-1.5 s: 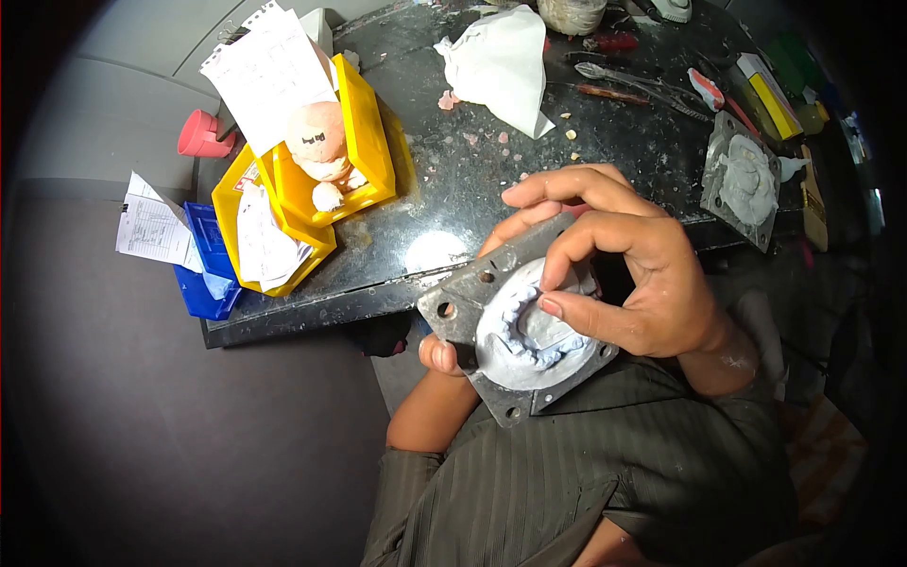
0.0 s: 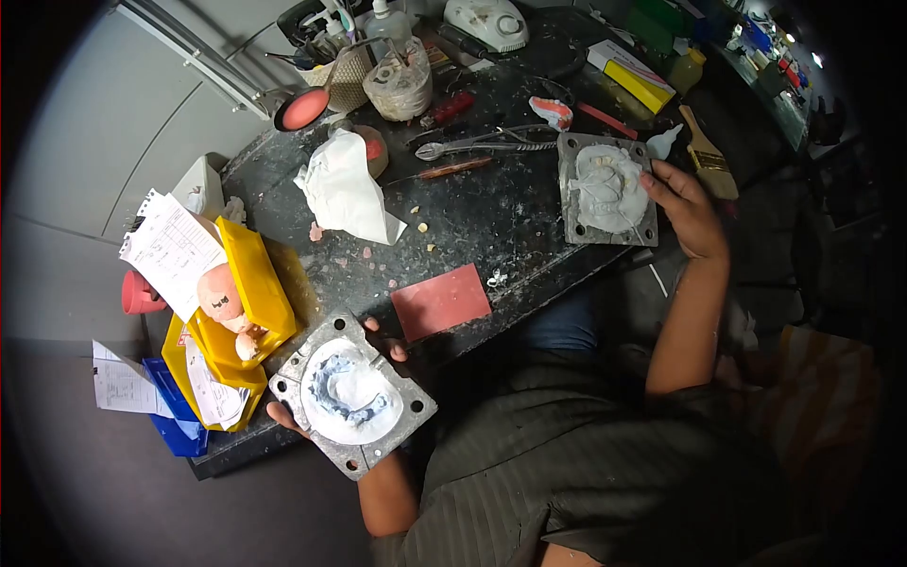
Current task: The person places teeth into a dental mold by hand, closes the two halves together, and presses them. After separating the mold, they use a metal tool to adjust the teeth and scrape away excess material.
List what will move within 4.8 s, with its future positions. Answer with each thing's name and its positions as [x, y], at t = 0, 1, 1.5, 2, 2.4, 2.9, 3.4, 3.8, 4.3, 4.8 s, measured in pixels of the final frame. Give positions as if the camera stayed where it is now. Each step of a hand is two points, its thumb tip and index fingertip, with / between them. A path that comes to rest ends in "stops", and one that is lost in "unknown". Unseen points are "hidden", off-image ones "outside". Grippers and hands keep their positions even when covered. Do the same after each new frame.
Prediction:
metal flask half with blue dental cast: [350, 393] [346, 384] [346, 376] [312, 451] [302, 448] [353, 348] [355, 363] stops
metal flask half with white plaster mold and teeth: [608, 190] [632, 164] [629, 100] [582, 143] [564, 168] [421, 299] [337, 368] stops
left hand: [259, 407]/[329, 323] [258, 394]/[319, 315] [257, 404]/[334, 285] [264, 508]/[315, 341] [268, 523]/[300, 359] [296, 425]/[324, 279] [307, 418]/[332, 279] [304, 406]/[332, 282] unknown
right hand: [639, 180]/[625, 170] [658, 142]/[593, 103] [693, 116]/[585, 41] [638, 152]/[515, 104] [618, 149]/[499, 133] [448, 351]/[395, 185] [374, 398]/[321, 274] [372, 397]/[325, 283] stops

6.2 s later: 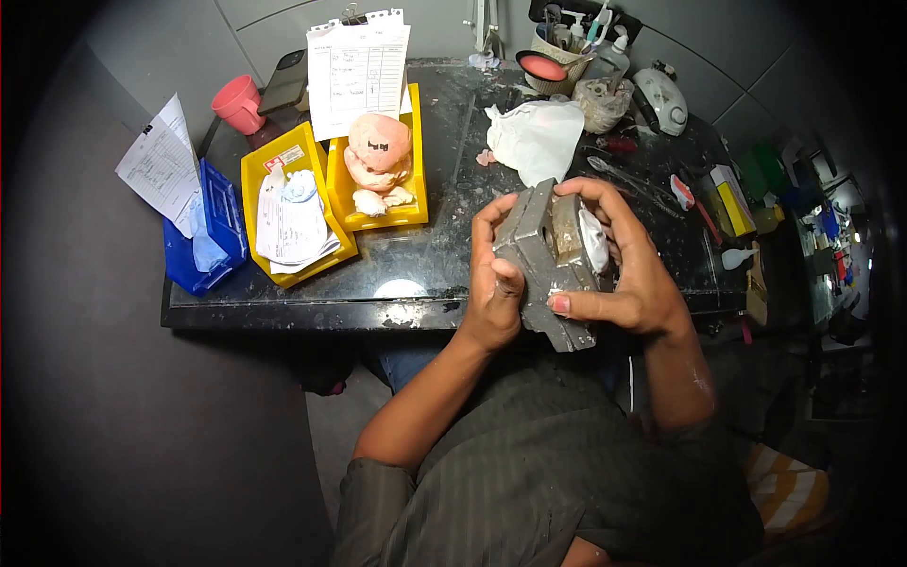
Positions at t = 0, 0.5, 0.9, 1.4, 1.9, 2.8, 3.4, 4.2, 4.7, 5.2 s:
metal flask half with blue dental cast: [527, 266] [524, 269] [565, 341] [561, 336] [552, 317] [541, 292] [511, 261] [478, 273] [487, 262] [487, 262]
metal flask half with white plaster mold and teeth: [567, 255] [580, 267] [631, 342] [624, 339] [622, 314] [614, 265] [683, 250] [657, 273] [660, 258] [659, 252]
left hand: [496, 269]/[516, 201] [569, 355]/[495, 203] [599, 471]/[545, 264] [593, 467]/[544, 258] [580, 449]/[526, 238] [558, 416]/[501, 217] [401, 252]/[484, 194] [385, 216]/[405, 209] [419, 211]/[429, 238] [425, 225]/[421, 236]
right hand: [556, 302]/[563, 197] [574, 350]/[578, 210] [609, 444]/[641, 283] [604, 444]/[638, 282] [605, 434]/[633, 253] [590, 375]/[622, 205] [750, 276]/[641, 197] [710, 272]/[649, 219] [725, 241]/[601, 203] [687, 220]/[607, 191]

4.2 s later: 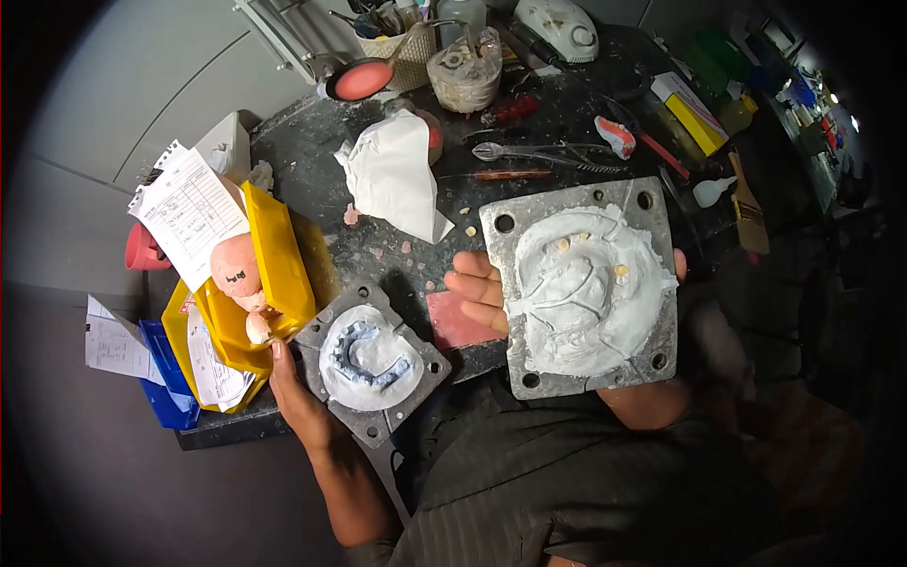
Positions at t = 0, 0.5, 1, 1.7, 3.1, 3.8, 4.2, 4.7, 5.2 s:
metal flask half with white plaster mold and teeth: [584, 288] [567, 289] [567, 277] [552, 429] [484, 432] [471, 447] stops
slim metal carving tool: hidden hidden hidden hidden hidden [726, 189] [606, 405] [582, 394] [579, 431]
left hand: [266, 346]/[291, 315] [293, 324]/[320, 336] [308, 331]/[315, 334] [377, 442]/[410, 352] [402, 400]/[459, 366] [370, 421]/[448, 359] [357, 420]/[460, 357] [357, 446]/[455, 363] [364, 435]/[457, 360]
right hand: [667, 256]/[554, 220] [671, 229]/[471, 237] [604, 213]/[473, 218] [618, 396]/[455, 332] [696, 231]/[701, 225] [710, 225]/[704, 230] [558, 423]/[563, 410] [527, 414]/[529, 406] [520, 431]/[520, 421]

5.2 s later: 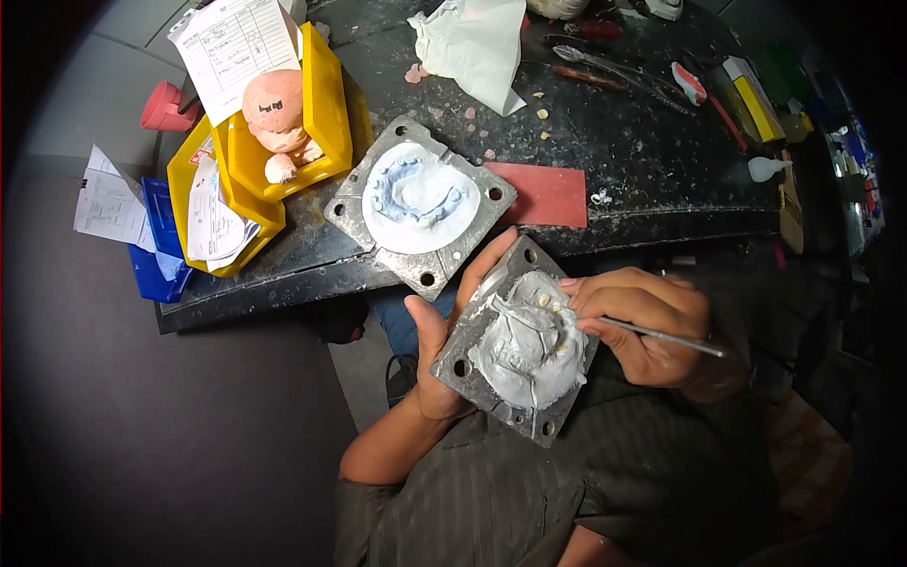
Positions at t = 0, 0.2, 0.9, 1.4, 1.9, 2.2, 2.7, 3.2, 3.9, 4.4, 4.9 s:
slim metal carving tool: [648, 333] [640, 354] [633, 349] [634, 350] [630, 351] [630, 352] [617, 356] [619, 357] [620, 357] [626, 351] [650, 294]
left hand: [391, 294]/[509, 238] [395, 285]/[511, 236] [422, 277]/[516, 235] [414, 276]/[514, 234] unknown
right hand: [580, 324]/[583, 310] [571, 331]/[582, 321] [574, 327]/[578, 310] [574, 325]/[579, 309] [571, 324]/[574, 310] [569, 329]/[570, 310] [560, 329]/[563, 313] [565, 334]/[564, 314] [570, 338]/[563, 313] [568, 324]/[567, 308] [587, 302]/[587, 291]

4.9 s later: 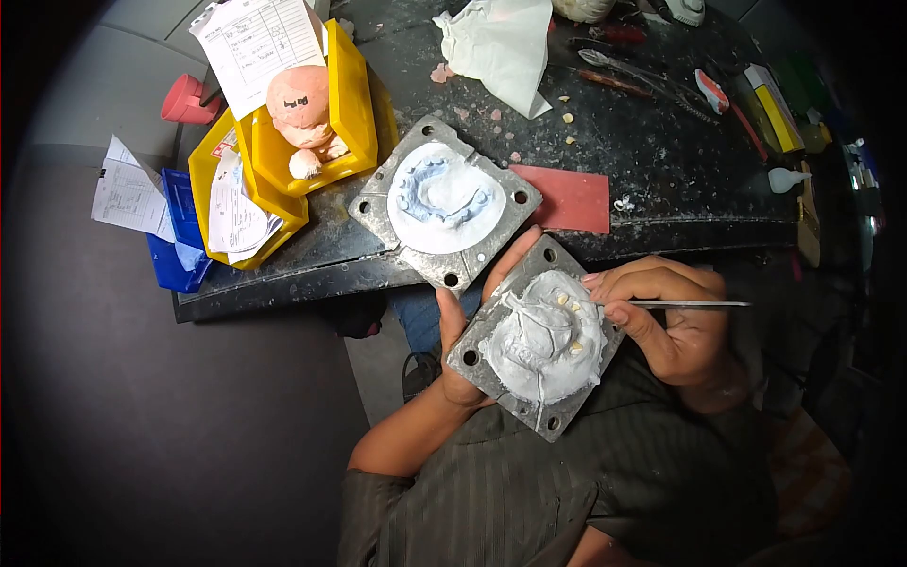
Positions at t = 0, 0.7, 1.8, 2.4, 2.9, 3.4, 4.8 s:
metal flask half with white plaster mold and teeth: [537, 336] [537, 334] [541, 341] [540, 339] [544, 337] [543, 335] [518, 372]
slim metal carving tool: [669, 303] [663, 299] [677, 290] [662, 303] [663, 312] [663, 326] [674, 386]
left hand: [424, 281]/[535, 235] [432, 284]/[525, 235] [413, 289]/[534, 239] [422, 287]/[535, 242] [476, 294]/[532, 244] [472, 288]/[530, 240] [373, 294]/[538, 285]
right hand: [608, 309]/[608, 298] [600, 295]/[602, 285] [616, 302]/[614, 293] [599, 306]/[598, 292] [605, 299]/[603, 291] [606, 299]/[605, 295] [604, 385]/[610, 361]

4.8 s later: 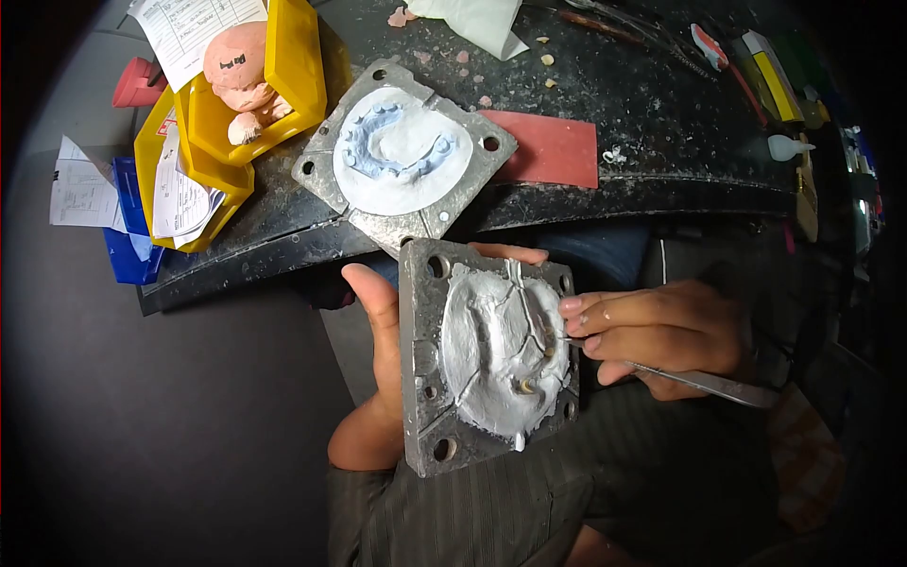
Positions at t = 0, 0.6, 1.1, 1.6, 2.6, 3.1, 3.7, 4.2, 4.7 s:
slim metal carving tool: [680, 376] [669, 396] [674, 400] [678, 411] [660, 390] [657, 378] [663, 365] [663, 356] [665, 352]
left hand: [320, 268]/[515, 249] [320, 271]/[509, 251] [355, 246]/[542, 260] [383, 232]/[541, 255] [320, 266]/[514, 252] [318, 265]/[517, 251] [316, 276]/[526, 252] [322, 282]/[515, 247] [324, 284]/[512, 249]
right hand: [596, 372]/[604, 343] [580, 382]/[588, 352] [589, 377]/[590, 349] [595, 369]/[595, 356] [578, 369]/[576, 340] [581, 346]/[581, 337] [580, 352]/[589, 334] [580, 343]/[577, 333] [576, 358]/[579, 339]

